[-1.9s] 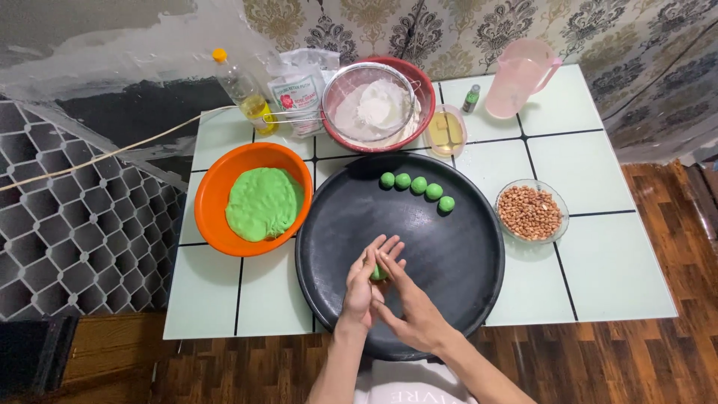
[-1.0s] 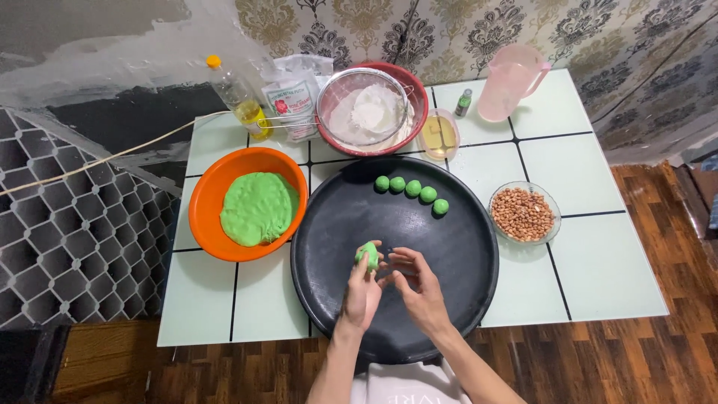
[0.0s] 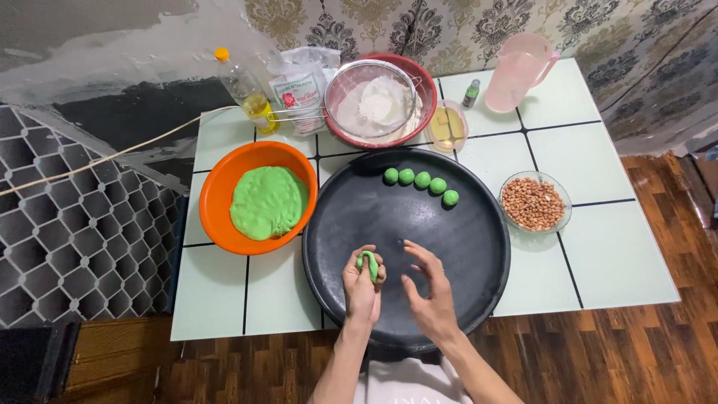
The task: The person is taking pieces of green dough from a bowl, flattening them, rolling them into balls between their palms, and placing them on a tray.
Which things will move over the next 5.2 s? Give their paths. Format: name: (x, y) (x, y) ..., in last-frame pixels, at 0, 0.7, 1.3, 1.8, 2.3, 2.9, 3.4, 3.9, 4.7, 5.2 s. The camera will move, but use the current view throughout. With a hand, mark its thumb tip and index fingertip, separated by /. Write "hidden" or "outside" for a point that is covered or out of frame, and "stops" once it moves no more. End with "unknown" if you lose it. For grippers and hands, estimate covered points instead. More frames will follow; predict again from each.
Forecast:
small piece of green dough: (368, 264) (388, 263) (412, 255) (413, 260) (406, 251) (411, 243) (391, 239) (394, 241) (408, 237) (408, 232)
left hand: (369, 255)/(374, 249) (376, 249)/(401, 240) (410, 251)/(416, 239) (398, 253)/(422, 250) (409, 248)/(399, 225) (425, 247)/(419, 218) (392, 233)/(400, 228) (395, 234)/(401, 224) (396, 231)/(418, 213) (375, 228)/(395, 210)
right hand: (404, 276)/(403, 249) (393, 268)/(392, 244) (423, 254)/(413, 238) (430, 251)/(417, 237) (418, 259)/(413, 236) (420, 254)/(421, 228) (441, 246)/(437, 231) (430, 245)/(424, 228) (403, 236)/(412, 212) (407, 232)/(418, 212)

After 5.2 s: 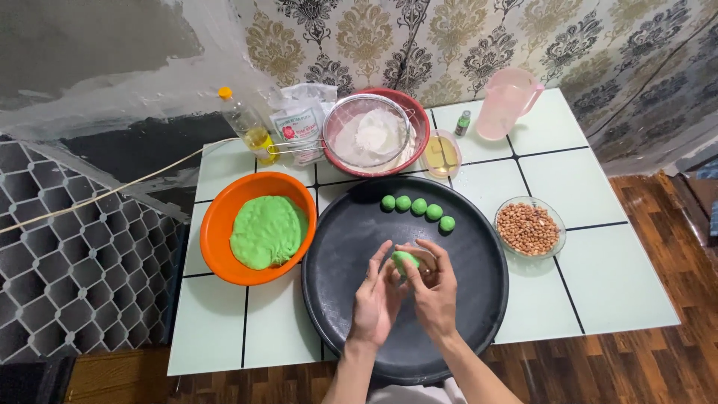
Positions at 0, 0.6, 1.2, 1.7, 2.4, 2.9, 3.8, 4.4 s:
small piece of green dough: (405, 263) (378, 273) (387, 282) (411, 302) (410, 297) (420, 282) (396, 273) (406, 261)
left hand: (373, 259)/(392, 240) (381, 268)/(383, 258) (374, 274)/(386, 268) (411, 284)/(402, 242) (375, 281)/(384, 230) (423, 282)/(432, 258) (386, 264)/(395, 252) (365, 262)/(402, 251)
right hand: (404, 263)/(415, 243) (423, 275)/(422, 256) (424, 278)/(420, 265) (419, 250)/(417, 219) (433, 253)/(434, 213) (449, 223)/(451, 201) (402, 274)/(414, 253) (409, 264)/(419, 242)

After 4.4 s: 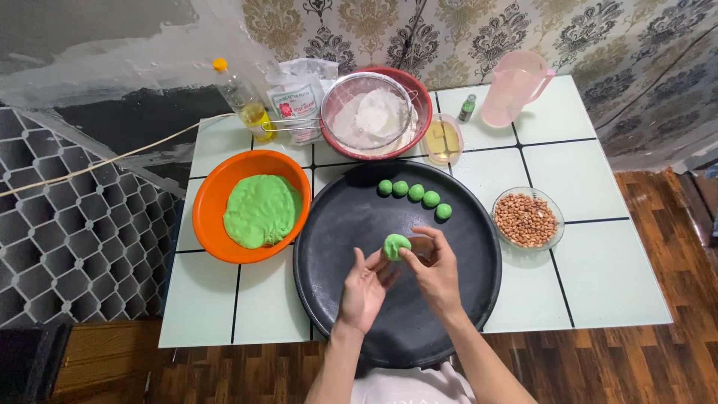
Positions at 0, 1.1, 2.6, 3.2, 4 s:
small piece of green dough: (396, 247) (398, 269) (392, 275) (388, 277) (366, 269)
left hand: (354, 246)/(393, 237) (383, 268)/(392, 255) (399, 270)/(393, 253) (395, 271)/(390, 265) (382, 267)/(404, 279)
right hand: (399, 250)/(410, 229) (401, 265)/(406, 247) (391, 285)/(399, 246) (392, 281)/(397, 247) (400, 254)/(386, 243)

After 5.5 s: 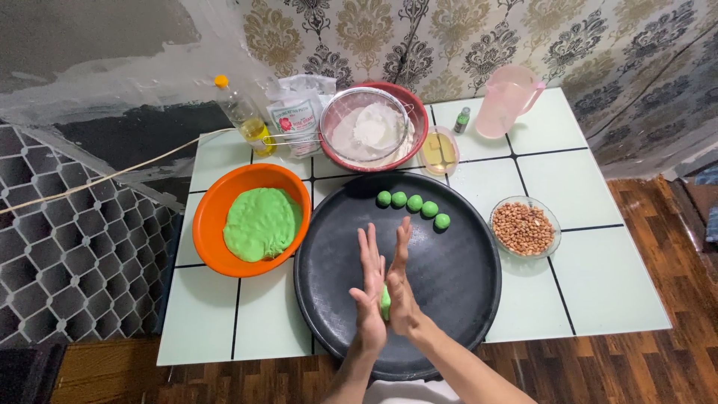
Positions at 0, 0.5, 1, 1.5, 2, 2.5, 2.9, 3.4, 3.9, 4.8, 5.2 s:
small piece of green dough: (385, 302) (410, 286) (372, 272) (374, 286) (382, 282) (379, 289) (373, 250) (385, 231) (400, 244) (380, 244) (386, 254)
left hand: (353, 293)/(362, 231) (412, 301)/(418, 251) (365, 262)/(381, 260) (367, 267)/(374, 267) (354, 265)/(379, 265) (348, 271)/(377, 272) (332, 241)/(366, 230) (335, 232)/(377, 208) (340, 241)/(397, 217) (341, 253)/(367, 222) (341, 258)/(378, 228)
right hand: (405, 252)/(418, 214) (447, 224)/(460, 199) (406, 252)/(400, 244) (408, 271)/(405, 262) (454, 189)/(448, 152) (448, 179)/(444, 147) (441, 204)/(444, 158) (379, 297)/(365, 264) (411, 258)/(400, 224) (377, 315)/(374, 272) (409, 269)/(414, 240)

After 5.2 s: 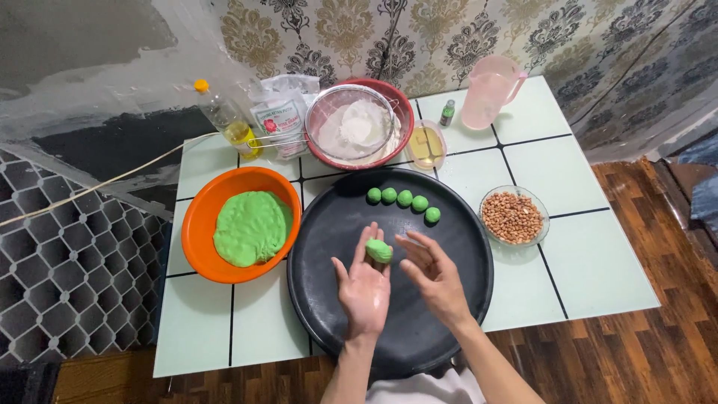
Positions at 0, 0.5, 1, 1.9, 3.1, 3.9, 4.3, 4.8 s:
small piece of green dough: (378, 250) (410, 251) (401, 263) (405, 272) (389, 270) (384, 283) (381, 291) (366, 299)
left hand: (333, 257)/(369, 225) (364, 251)/(380, 257) (381, 250)/(390, 236) (397, 274)/(408, 254) (360, 257)/(386, 250) (362, 274)/(404, 248) (334, 260)/(371, 233) (318, 250)/(340, 217)
right hand: (401, 265)/(405, 235) (411, 255)/(424, 224) (401, 269)/(420, 233) (409, 268)/(411, 236) (402, 269)/(405, 245) (379, 264)/(389, 224) (396, 260)/(373, 249) (390, 334)/(376, 275)

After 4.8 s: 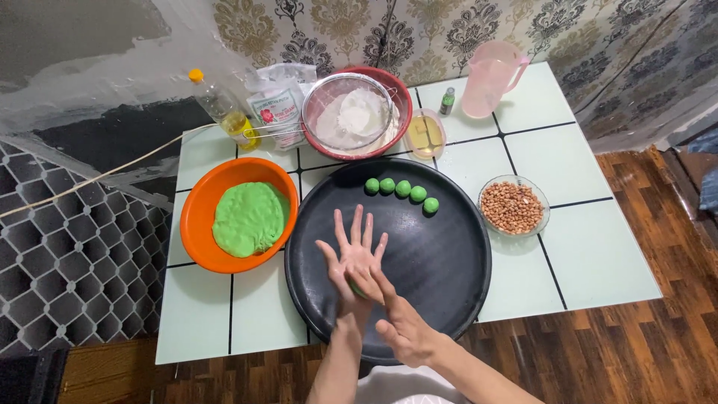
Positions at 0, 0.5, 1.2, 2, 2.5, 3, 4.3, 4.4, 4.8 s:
small piece of green dough: (358, 288) (372, 269) (375, 252) (394, 258) (392, 268) (388, 257) (380, 303) (384, 304) (381, 299)
left hand: (311, 240)/(334, 207) (361, 241)/(375, 242) (377, 247)/(377, 240) (387, 257)/(368, 234) (397, 263)/(385, 246) (392, 258)/(381, 249) (327, 260)/(376, 218) (322, 256)/(381, 219) (317, 247)/(386, 223)
right hand: (380, 323)/(368, 265) (440, 238)/(437, 200) (385, 260)/(394, 238) (399, 260)/(414, 232) (394, 269)/(396, 240) (381, 268)/(395, 232) (374, 246)/(395, 207) (365, 247)/(384, 206) (362, 243)/(379, 205)

